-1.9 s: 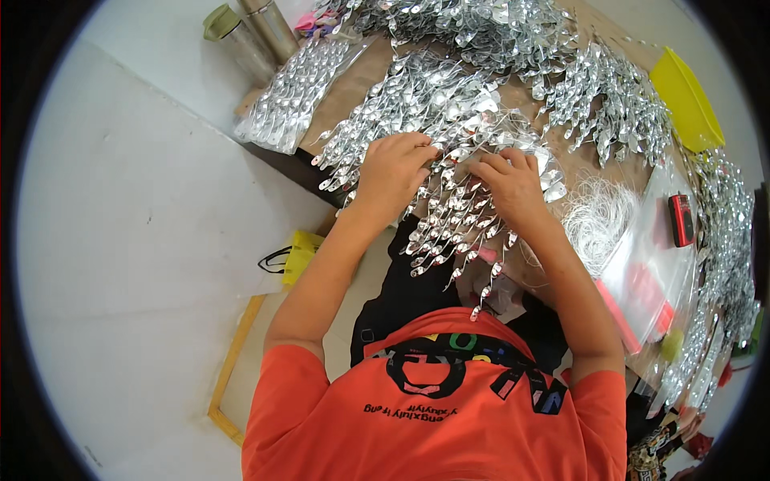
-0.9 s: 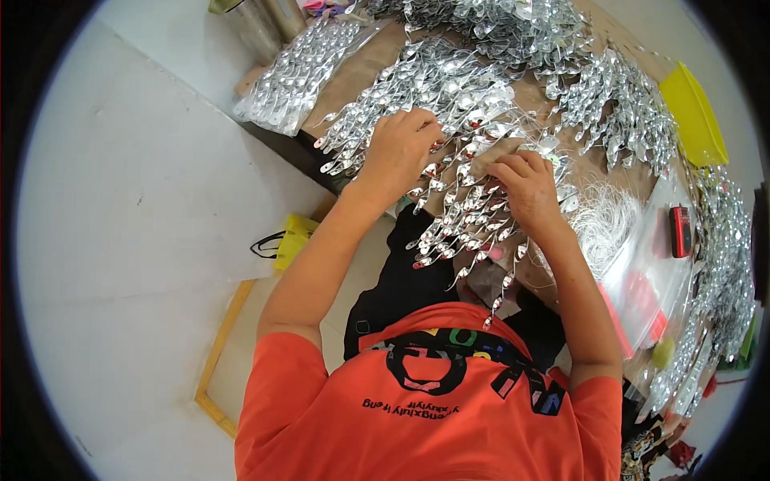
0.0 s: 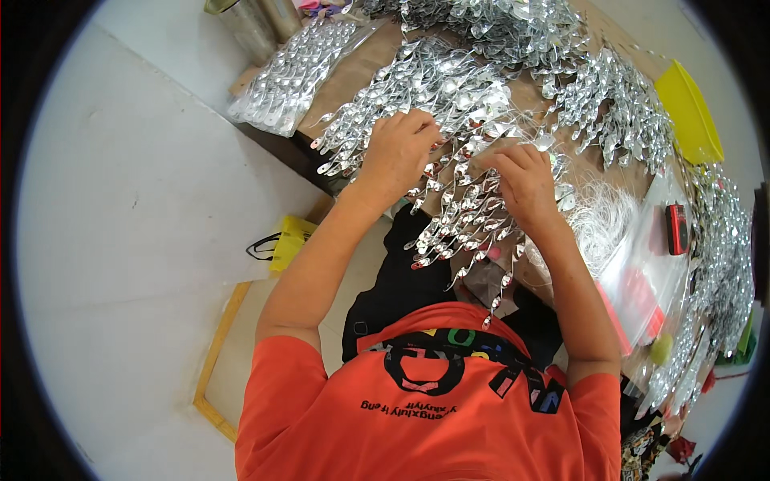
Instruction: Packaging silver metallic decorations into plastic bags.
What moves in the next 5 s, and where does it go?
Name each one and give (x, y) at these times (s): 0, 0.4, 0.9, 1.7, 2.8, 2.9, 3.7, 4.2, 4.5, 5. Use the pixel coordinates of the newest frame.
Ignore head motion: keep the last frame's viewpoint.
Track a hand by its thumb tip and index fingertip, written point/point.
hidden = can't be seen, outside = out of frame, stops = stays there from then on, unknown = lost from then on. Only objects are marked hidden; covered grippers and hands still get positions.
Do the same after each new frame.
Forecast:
bunch of silver spiral decorations: (484, 207) (485, 204) (483, 204) (488, 209) (507, 217) (506, 218) (509, 220) (499, 215) stops
left hand: (427, 145)/(437, 141) (422, 141)/(435, 136) (422, 141)/(434, 135) (420, 134)/(430, 129) (418, 123)/(427, 104) (418, 121)/(425, 100) (444, 160)/(451, 137) (386, 143)/(382, 123) (375, 137)/(376, 118) (408, 152)/(407, 130)
right hand: (504, 175)/(484, 161) (489, 166)/(466, 148) (489, 163)/(466, 155) (469, 166)/(454, 146) (480, 165)/(463, 143) (476, 159)/(460, 144) (475, 173)/(466, 154) (468, 177)/(462, 158) (468, 176)/(464, 158) unknown

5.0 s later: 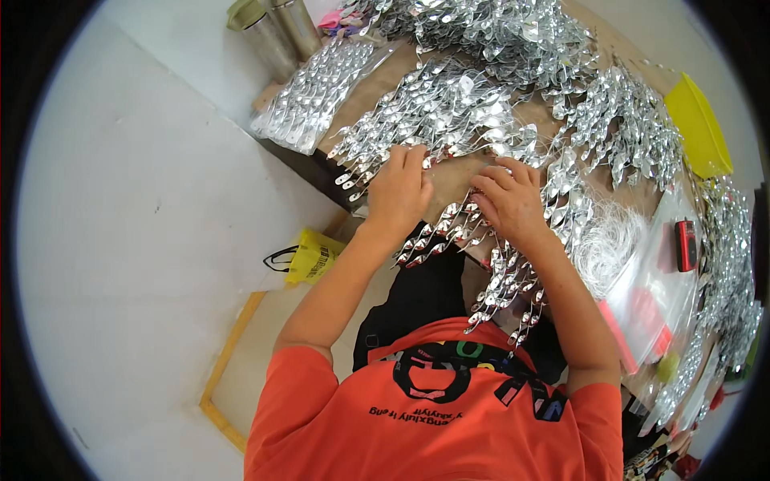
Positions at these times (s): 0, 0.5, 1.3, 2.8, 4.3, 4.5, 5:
left hand: (422, 173)/(421, 152) (415, 172)/(424, 150) (414, 189)/(407, 175) (394, 153)/(395, 145) (471, 133)/(469, 124) (484, 150)/(483, 135) (466, 119)/(464, 112)

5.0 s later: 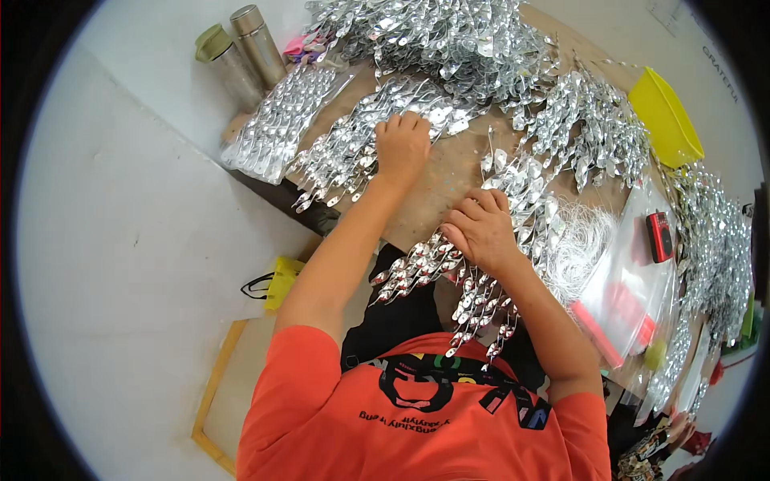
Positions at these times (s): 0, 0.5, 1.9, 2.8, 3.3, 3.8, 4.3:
bunch of silver spiral decorations: (487, 245) (487, 254) (504, 255) (509, 258) (508, 260) (505, 264) (505, 273)
left hand: (428, 138)/(426, 132) (443, 239)/(446, 202) (490, 281)/(473, 229) (480, 297)/(474, 246) (482, 296)/(471, 243) (481, 291)/(470, 239) (478, 284)/(469, 239)
right hand: (448, 228)/(451, 219) (468, 227)/(469, 197) (480, 134)/(482, 145) (529, 139)/(527, 150) (513, 156)/(514, 169) (544, 179)/(544, 184) (557, 183)/(547, 185)

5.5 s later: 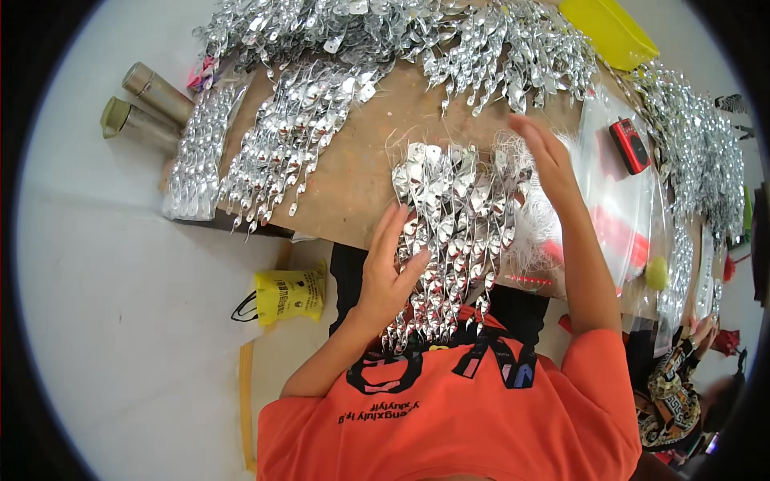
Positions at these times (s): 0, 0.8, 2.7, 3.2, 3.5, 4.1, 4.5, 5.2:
bunch of silver spiral decorations: (448, 234) (440, 236) (427, 201) stops
clear plastic bag with pink strip: hidden (607, 200) (616, 195) (658, 216) (650, 250) (617, 169) (634, 210) hidden
left hand: (424, 253)/(403, 210) (425, 252)/(405, 210) (383, 217)/(358, 182) (494, 249)/(466, 156) (596, 292)/(631, 184) (562, 119)/(572, 95) (572, 139)/(540, 18) (658, 364)/(704, 347)
right hand: (519, 140)/(504, 133) (475, 245)/(484, 209) (614, 139)/(622, 131) (711, 233)/(710, 214) (694, 178)/(685, 162) (574, 201)/(583, 177) (591, 239)/(610, 195) (618, 275)/(632, 272)

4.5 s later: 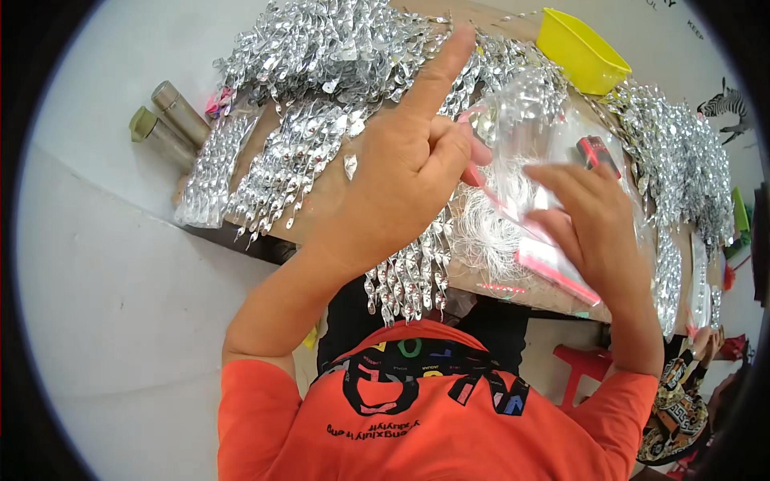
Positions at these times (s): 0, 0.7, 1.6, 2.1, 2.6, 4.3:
clear plastic bag with pink strip: (523, 162) hidden (543, 390) (539, 359) (567, 332) (465, 388)
left hand: (470, 127)/(448, 50) (581, 281)/(609, 233) (511, 327)/(509, 290) (512, 344)/(522, 330) (535, 318)/(578, 315) (424, 206)/(393, 163)
right hand: (528, 218)/(539, 178) (545, 234)/(551, 223) (561, 349)/(576, 340) (584, 321)/(581, 324) (646, 322)/(633, 316) (610, 195)/(608, 184)

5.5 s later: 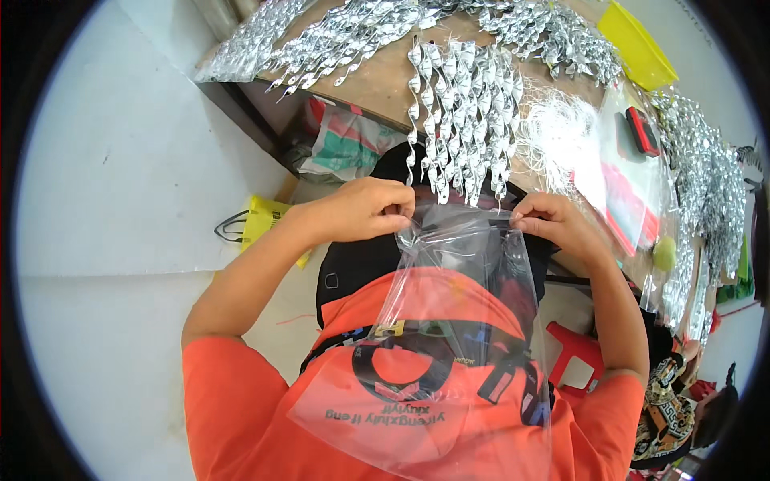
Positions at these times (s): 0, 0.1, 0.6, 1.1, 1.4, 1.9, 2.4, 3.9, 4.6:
bunch of silver spiral decorations: (466, 118) (466, 118) (466, 118) (466, 118) (466, 118) (465, 91) (465, 93) (489, 93) (513, 20)
clear plastic bag with pink strip: (445, 337) (444, 333) (437, 308) (452, 232) (448, 184) (466, 148) (464, 163) (489, 155) (522, 5)
left hand: (403, 227)/(401, 218) (401, 222)/(397, 214) (411, 162)/(408, 163) (416, 111)/(414, 113) (420, 84)/(418, 86) (419, 64)/(412, 51) (425, 66)/(423, 68) (445, 66)/(446, 68) outside
right hand: (519, 225)/(516, 223) (517, 221)/(514, 220) (520, 176)/(516, 178) (521, 128)/(516, 129) (514, 100)/(508, 100) (522, 81)/(523, 77) (515, 83)/(515, 91) (532, 76)/(535, 76) outside

